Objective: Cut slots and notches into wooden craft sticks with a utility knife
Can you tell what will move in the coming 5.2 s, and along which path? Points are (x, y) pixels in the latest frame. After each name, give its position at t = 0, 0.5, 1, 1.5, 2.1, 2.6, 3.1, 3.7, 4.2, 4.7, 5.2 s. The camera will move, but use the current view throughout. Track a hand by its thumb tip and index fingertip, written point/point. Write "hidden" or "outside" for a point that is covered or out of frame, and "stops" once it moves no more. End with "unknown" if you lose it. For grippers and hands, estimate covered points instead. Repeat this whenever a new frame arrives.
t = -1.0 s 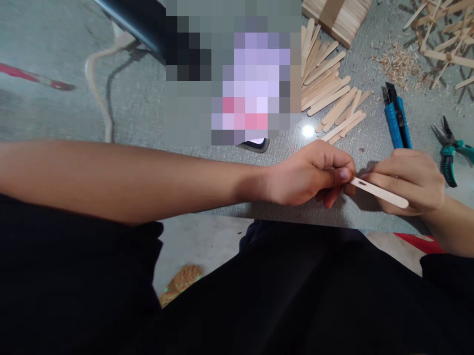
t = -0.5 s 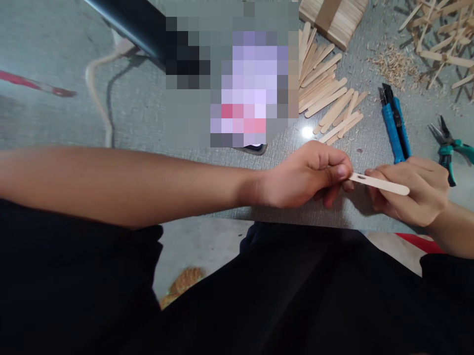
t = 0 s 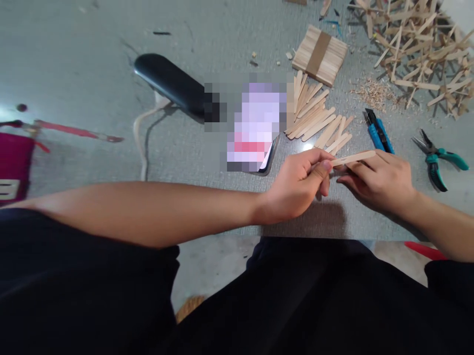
slotted wooden craft stick: (351, 159) (357, 171) (353, 164) (344, 145) (346, 154) (350, 165) (351, 170) (353, 168) (355, 188) (363, 190) (358, 200)
wooden craft stick: hidden hidden (324, 147) (367, 147) (357, 180) (360, 185) (354, 176) (348, 177) (345, 190) (346, 194) (332, 216)
pink-handled knife: (343, 170) (352, 173) (361, 177) stops
left hand: (340, 162)/(336, 172) (343, 177)/(339, 183) (341, 169)/(338, 174) (334, 151)/(330, 167) (329, 161)/(331, 172) (339, 172)/(335, 187) (338, 176)/(334, 191) (347, 177)/(346, 179) (341, 196)/(359, 190) (347, 195)/(340, 206) (339, 192)/(339, 204)
right hand: (339, 177)/(349, 168) (350, 151)/(337, 143) (340, 142)/(338, 146) (377, 152)/(373, 146) (352, 209)/(355, 195) (358, 208)/(356, 206) (358, 193)/(356, 190) (356, 179)/(351, 183) (356, 189)/(354, 198) (355, 192)/(355, 198) (365, 198)/(347, 194)

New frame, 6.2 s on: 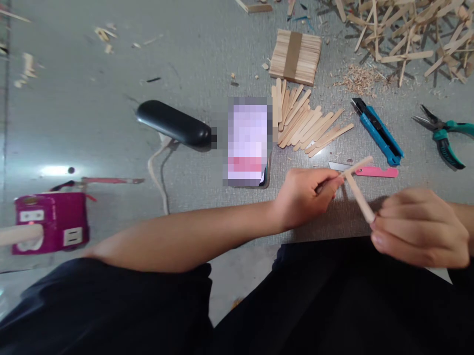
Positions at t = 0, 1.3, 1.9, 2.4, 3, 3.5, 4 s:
slotted wooden craft stick: (355, 168) (347, 151) (346, 151) (346, 151) (344, 151) (342, 145) (338, 142)
wooden craft stick: (360, 198) (347, 168) (350, 157) (344, 168) (350, 152) (366, 129) (343, 143)
left hand: (342, 178)/(338, 193) (344, 169)/(342, 176) (350, 170)/(341, 177) (351, 169)/(340, 175) (350, 169)/(341, 175) (345, 163)/(337, 171) (337, 159)/(329, 171)
right hand: (375, 241)/(374, 253) (350, 173)/(354, 180) (353, 167)/(358, 177) (351, 168)/(356, 178) (351, 164)/(356, 172) (368, 139)/(365, 147) (366, 133)/(379, 121)

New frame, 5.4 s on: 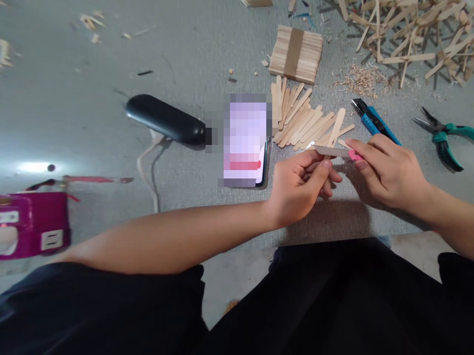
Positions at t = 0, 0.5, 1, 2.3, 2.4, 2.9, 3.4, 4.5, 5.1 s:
slotted wooden craft stick: (335, 134) (339, 136) (340, 136) (342, 140) (342, 140) (340, 140) (338, 139) (340, 143) (344, 142)
left hand: (341, 161)/(336, 169) (339, 165)/(334, 174) (346, 166)/(337, 172) (346, 167)/(342, 170) (347, 167)/(340, 173) (345, 166)/(339, 170) (345, 167)/(338, 168) (342, 170)/(338, 171) (343, 172)/(334, 169)
right hand: (355, 163)/(345, 145) (356, 165)/(343, 145) (354, 167)/(343, 148) (362, 159)/(350, 150) (359, 163)/(346, 153) (361, 160)/(349, 151) (362, 159)/(351, 149) (358, 162)/(344, 152) (366, 154)/(355, 147)

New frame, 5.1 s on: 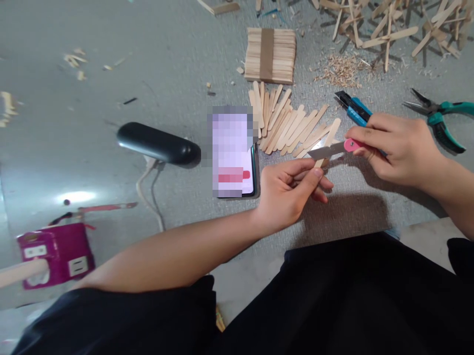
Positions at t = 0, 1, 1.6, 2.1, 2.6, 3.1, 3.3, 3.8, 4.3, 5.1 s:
pink-handled knife: (350, 145) (351, 146) (345, 154) (346, 149) (344, 155) (343, 158) (350, 148) (338, 159) (340, 158) (351, 147)
right hand: (355, 148)/(345, 142) (354, 156)/(349, 152) (348, 161)/(337, 154) (350, 158)/(339, 150) (349, 157)/(343, 154) (347, 161)/(343, 161) (352, 153)/(348, 155) (344, 165)/(334, 153) (343, 167)/(334, 161) (350, 154)/(338, 149)

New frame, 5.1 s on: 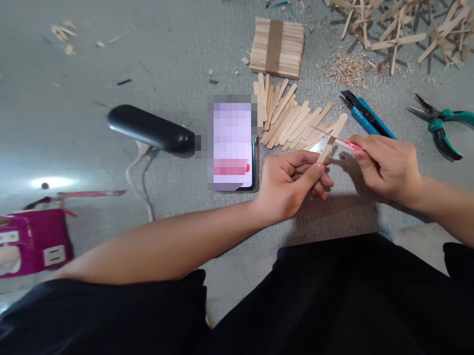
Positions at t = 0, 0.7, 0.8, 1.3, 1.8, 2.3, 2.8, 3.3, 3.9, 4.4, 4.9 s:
slotted wooden craft stick: (333, 138) (330, 138) (332, 137) (330, 136) (331, 138) (331, 139) (331, 141) (331, 140) (335, 144) (332, 148) (297, 165)
pink-handled knife: (353, 147) (342, 157) (343, 157) (344, 156) (342, 157) (340, 160) (346, 152) (344, 152) (371, 114) (368, 113) (366, 120)
left hand: (337, 165)/(328, 167) (336, 166)/(330, 166) (337, 165)/(328, 167) (336, 165)/(331, 166) (336, 168)/(330, 169) (336, 169)/(330, 170) (337, 171)/(334, 170) (337, 170)/(332, 168) (336, 164)/(319, 143) (328, 158)/(314, 144) (296, 182)/(291, 163)
right hand: (352, 154)/(340, 149) (344, 162)/(336, 161) (345, 164)/(336, 163) (345, 164)/(335, 161) (344, 166)/(337, 164) (343, 168)/(336, 166) (346, 162)/(336, 156) (347, 161)/(339, 159) (380, 121)/(357, 122) (377, 122)/(356, 124) (371, 127)/(355, 128)

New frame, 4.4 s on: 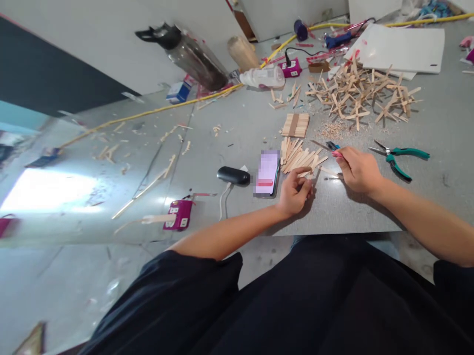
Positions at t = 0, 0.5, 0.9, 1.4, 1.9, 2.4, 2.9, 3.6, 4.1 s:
slotted wooden craft stick: (312, 174) (294, 183) (287, 186) stops
pink-handled knife: (335, 153) (338, 156) (328, 175) (323, 182) (326, 180) (326, 181) (325, 183) (322, 199) (322, 194)
black oblong case: (233, 176) (233, 176) (233, 176) (232, 174) (234, 168) (235, 168) (236, 169) (235, 171) (229, 163)
left hand: (314, 180)/(309, 172) (296, 196)/(295, 184) (283, 196)/(285, 197) (236, 170)/(222, 171) (244, 173)/(218, 162) unknown
right hand: (337, 158)/(333, 159) (337, 160)/(335, 161) (325, 177)/(324, 177) (320, 187)/(319, 183) (324, 185)/(323, 182) (324, 186)/(323, 184) (325, 187)/(323, 185) (322, 201)/(327, 200) (320, 197)/(326, 196)

